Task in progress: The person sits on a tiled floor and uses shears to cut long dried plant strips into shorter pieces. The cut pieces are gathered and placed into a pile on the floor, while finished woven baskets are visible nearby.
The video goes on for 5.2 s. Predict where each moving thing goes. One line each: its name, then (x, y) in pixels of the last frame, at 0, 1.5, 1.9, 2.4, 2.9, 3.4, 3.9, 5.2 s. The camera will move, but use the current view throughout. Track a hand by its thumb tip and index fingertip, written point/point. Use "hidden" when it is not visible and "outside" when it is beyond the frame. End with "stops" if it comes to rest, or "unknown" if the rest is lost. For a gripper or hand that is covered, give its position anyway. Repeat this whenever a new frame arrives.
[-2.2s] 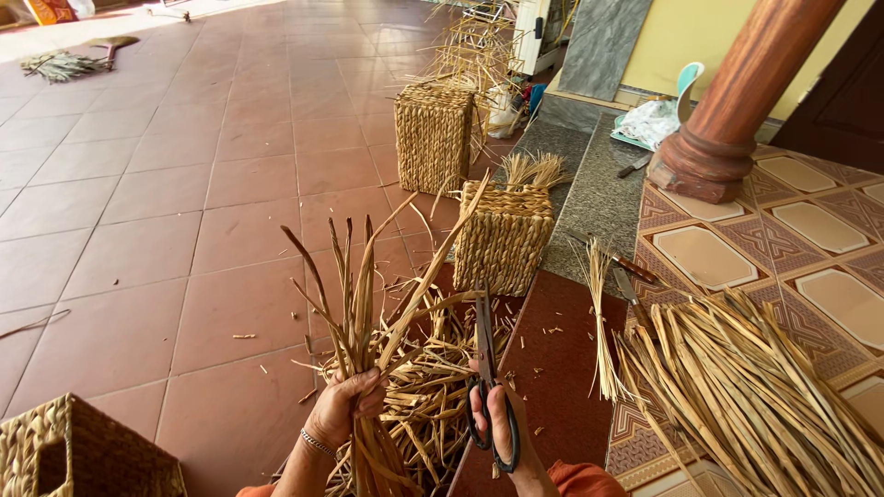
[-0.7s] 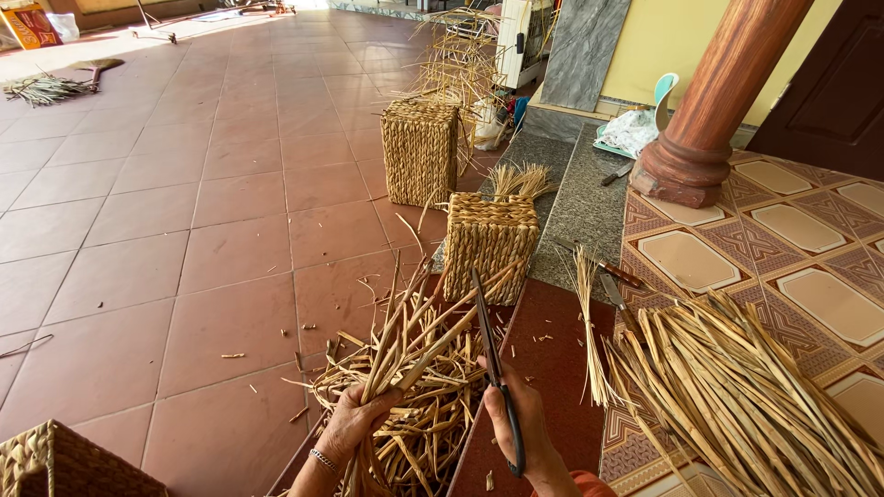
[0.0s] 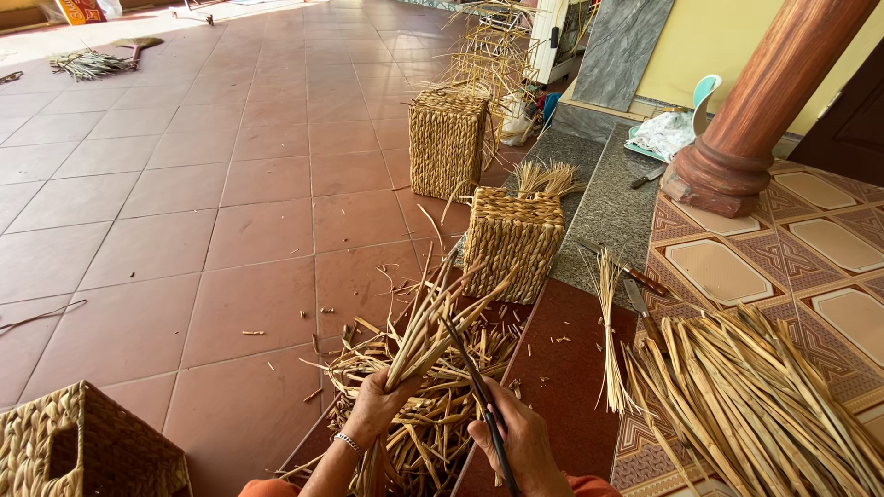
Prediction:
black metal shears: (483, 400) (502, 399) (511, 400) (521, 399) (488, 426) (488, 433) (489, 431) (551, 398)
bundle of long dried plant strips: (401, 370) (405, 375) (414, 379) (406, 378) (407, 375) (409, 376) (412, 373) (377, 365)
left hand: (417, 381)/(421, 375) (420, 387)/(419, 374) (420, 399)/(418, 379) (419, 392)/(416, 378) (417, 381)/(414, 379) (414, 378)/(416, 389) (414, 373)/(426, 391) (395, 371)/(398, 370)
right hand: (479, 418)/(487, 379) (504, 413)/(496, 385) (507, 408)/(502, 383) (518, 421)/(503, 394) (482, 455)/(497, 412) (480, 467)/(499, 415) (480, 454)/(493, 408) (553, 410)/(531, 387)

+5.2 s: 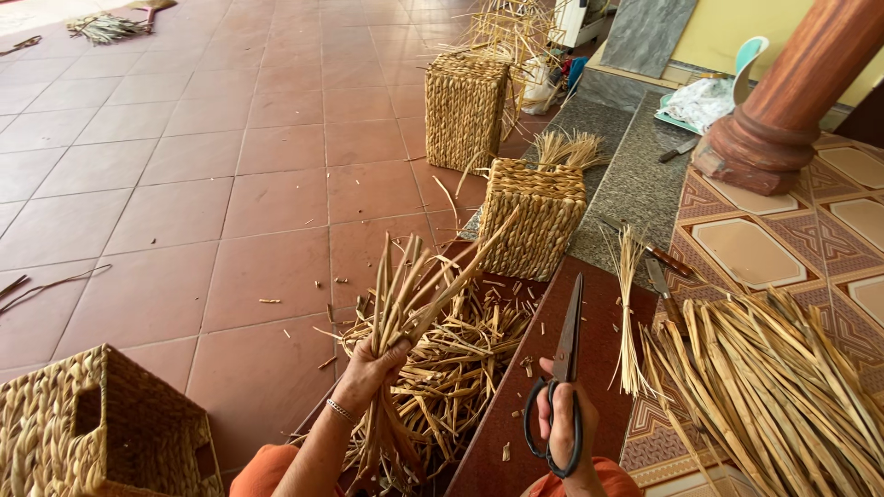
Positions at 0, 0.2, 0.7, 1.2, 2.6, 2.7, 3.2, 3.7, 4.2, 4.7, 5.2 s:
black metal shears: (564, 378) (535, 394) (478, 412) (477, 415) (536, 400) (532, 405) stops
bundle of long dried plant strips: (388, 338) (382, 340) (384, 347) (385, 348) (322, 333) (320, 332) (427, 394) (705, 387) (777, 475) hidden hidden
left hand: (406, 345)/(410, 344) (396, 339)/(397, 350) (397, 339)/(399, 350) (403, 341)/(406, 351) (345, 325)/(352, 324) (342, 325)/(347, 326) (451, 408)/(438, 361) (459, 409)/(448, 354) (436, 421)/(430, 380) (433, 416)/(432, 384) (427, 407)/(421, 395)
right hand: (564, 390)/(543, 366) (538, 411)/(519, 380) (490, 428)/(469, 407) (489, 426)/(466, 413) (524, 416)/(549, 400) (523, 421)/(542, 411) (407, 445)/(415, 418) (702, 373)/(686, 368) (775, 429)/(755, 425) (713, 437)/(696, 428) (561, 353)/(552, 353)

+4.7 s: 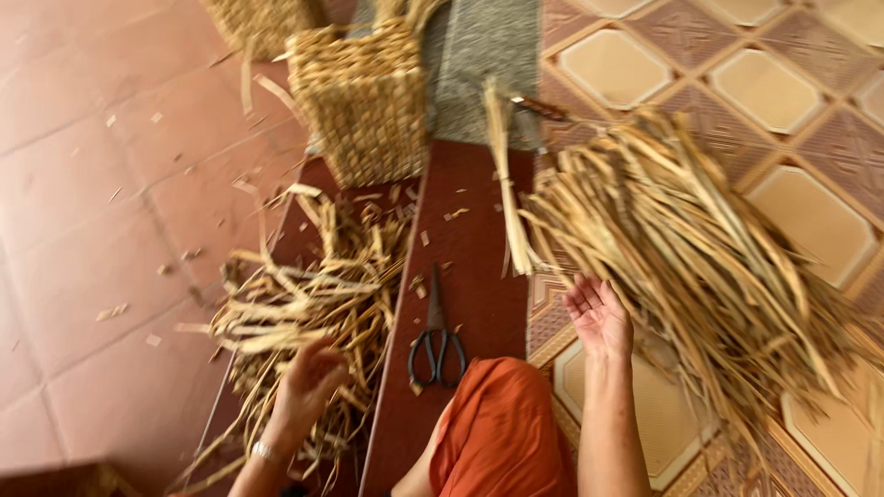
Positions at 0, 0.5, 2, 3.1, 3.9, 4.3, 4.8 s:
bunch of bent dried plant strips: hidden hidden (405, 325) (466, 315) (462, 321) (393, 354) (501, 334)
left hand: (341, 372)/(331, 339) (339, 357)/(331, 346) (374, 381)/(363, 366) (275, 375)/(280, 385) (285, 372)/(294, 364) (382, 368)/(381, 352) (300, 390)/(301, 382)
right hand: (607, 278)/(592, 274) (450, 256)/(442, 259) (421, 268)/(408, 279) (477, 240)/(464, 250) (474, 241)/(467, 240) (387, 296)/(364, 308) (512, 240)/(513, 258)

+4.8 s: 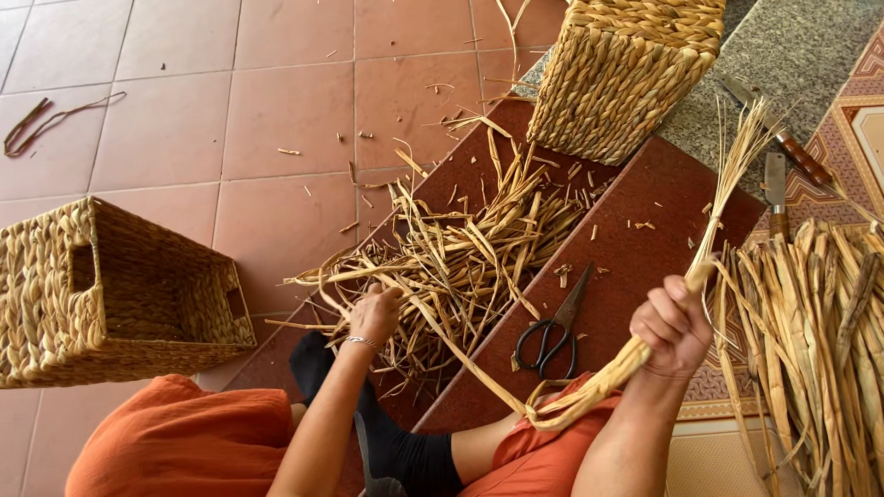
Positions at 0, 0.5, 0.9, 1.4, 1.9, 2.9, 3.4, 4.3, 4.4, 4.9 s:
bunch of bent dried plant strips: (622, 366) (718, 436) (685, 393) (691, 387) (511, 344) (514, 340) (613, 347) (621, 349) (618, 348) (522, 334)
left hand: (398, 297)/(401, 291) (420, 363)/(414, 331) (374, 289)/(380, 267) (385, 286)/(385, 286) (476, 307)/(481, 315) (507, 300)/(501, 265) (474, 344)/(485, 367) (357, 262)/(355, 270) (345, 251)/(348, 253) (448, 282)/(463, 271)
right hand: (692, 285)/(685, 304) outside/(870, 396) (775, 318)/(762, 337) (770, 313)/(760, 326) (535, 268)/(518, 261) (509, 283)/(508, 281) (687, 264)/(673, 276) (659, 282)/(643, 285) (656, 282)/(638, 283) (552, 271)/(531, 267)

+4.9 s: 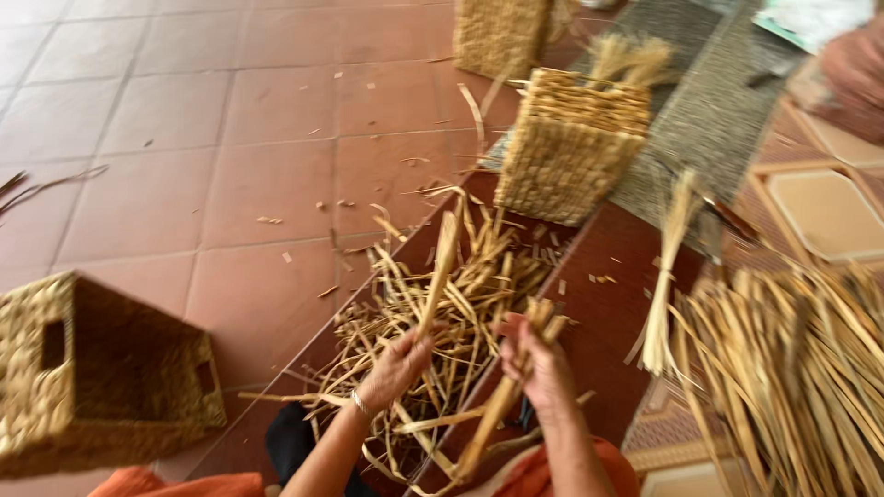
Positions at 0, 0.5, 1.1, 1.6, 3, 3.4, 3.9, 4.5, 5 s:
bunch of bent dried plant strips: (504, 389) (511, 380) (492, 373) (519, 386) (539, 404) (556, 407) (534, 400) (538, 401) (550, 403)
left hand: (430, 341)/(444, 329) (469, 394)/(470, 375) (467, 367)/(476, 361) (468, 389)/(464, 409) (448, 319)/(452, 312) (490, 323)/(481, 306) (416, 343)/(425, 330) (382, 348)/(398, 326) (309, 435)/(319, 422)
right hand: (528, 326)/(508, 323) (523, 327)/(520, 328) (501, 330)/(494, 319) (542, 329)/(536, 334) (555, 341)/(543, 339) (577, 347)/(563, 349) (535, 341)/(527, 337) (549, 335)/(542, 335) (561, 335)/(551, 331)

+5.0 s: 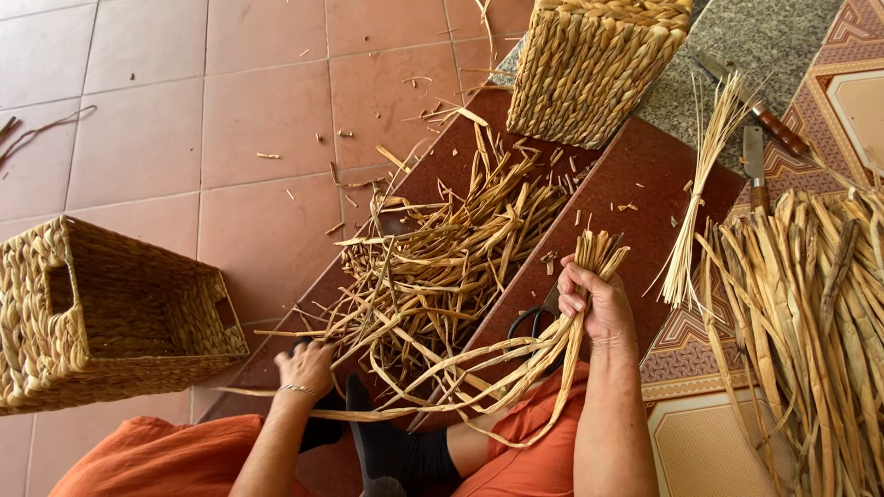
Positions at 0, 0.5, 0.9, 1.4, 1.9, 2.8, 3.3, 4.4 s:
black metal shears: (536, 318) (536, 318) (536, 318) (536, 318) (548, 312) (538, 287) (405, 331) (423, 352)
bunch of bent dried plant strips: (559, 335) (539, 334) (501, 320) (471, 309) (319, 261) (369, 268) (371, 294) (383, 291)
left hand: (326, 366)/(335, 354) (439, 310)/(441, 300) (469, 283)/(478, 275) (486, 308)/(479, 281) (336, 227)/(336, 211) (388, 235)/(387, 232) (401, 263)/(397, 256) (400, 252)/(405, 230)
right hand: (574, 268)/(563, 263) (545, 272)/(532, 272) (512, 266)/(502, 253) (478, 265)/(467, 243) (520, 292)/(531, 286) (531, 285)/(534, 267) (451, 311)/(438, 270) (460, 329)/(443, 291)

